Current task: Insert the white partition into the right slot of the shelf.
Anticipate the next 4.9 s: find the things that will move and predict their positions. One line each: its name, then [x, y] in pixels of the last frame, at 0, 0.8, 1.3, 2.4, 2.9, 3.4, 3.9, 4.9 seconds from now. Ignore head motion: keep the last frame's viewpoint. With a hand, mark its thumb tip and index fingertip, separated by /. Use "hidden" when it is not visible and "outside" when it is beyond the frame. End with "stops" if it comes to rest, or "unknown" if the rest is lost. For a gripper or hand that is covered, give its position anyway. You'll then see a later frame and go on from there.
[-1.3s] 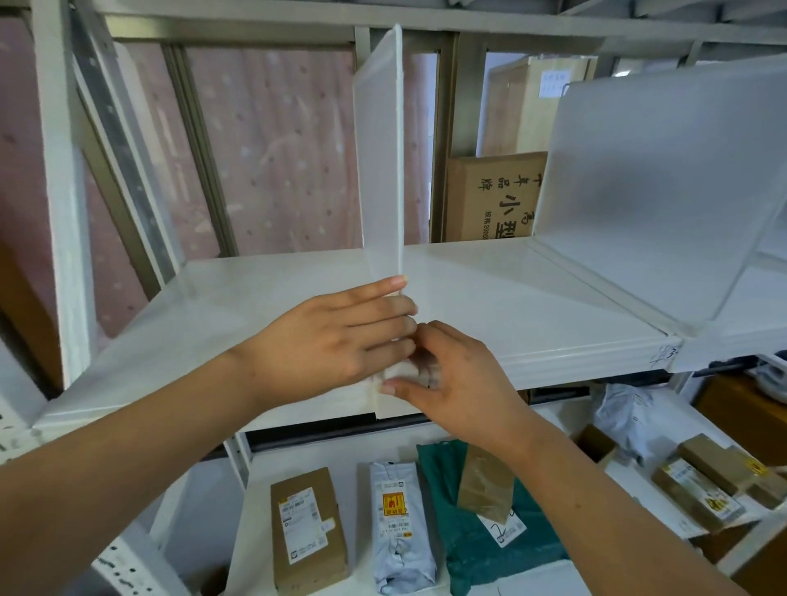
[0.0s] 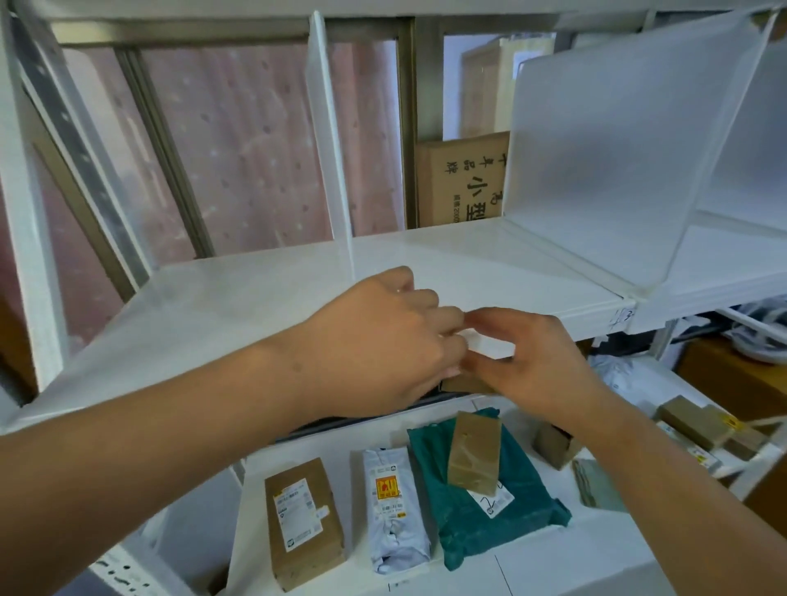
left hand: [457, 363]/[447, 347] [675, 298]/[723, 276] [663, 265]/[666, 255] [661, 246]/[650, 253] [652, 254]/[655, 275] [760, 286]/[779, 278] outside outside
right hand: [454, 353]/[448, 332] [730, 323]/[724, 293] [663, 303]/[663, 275] [667, 293]/[658, 282] [671, 295]/[664, 285] outside outside outside

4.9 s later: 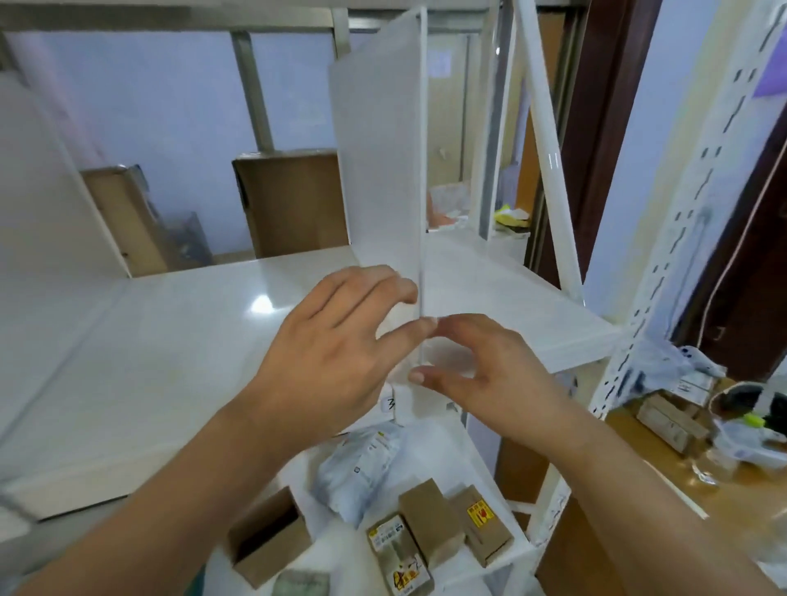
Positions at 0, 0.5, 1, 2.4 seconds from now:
translucent white partition panel: [384, 184] [383, 174] [380, 155] [386, 188]
left hand: [376, 335]/[420, 306] [426, 315]/[408, 335] [438, 318]/[418, 331] [413, 426]/[415, 387]
right hand: [412, 371]/[414, 333] [409, 386]/[430, 361] [413, 380]/[427, 359] [423, 378]/[413, 342]

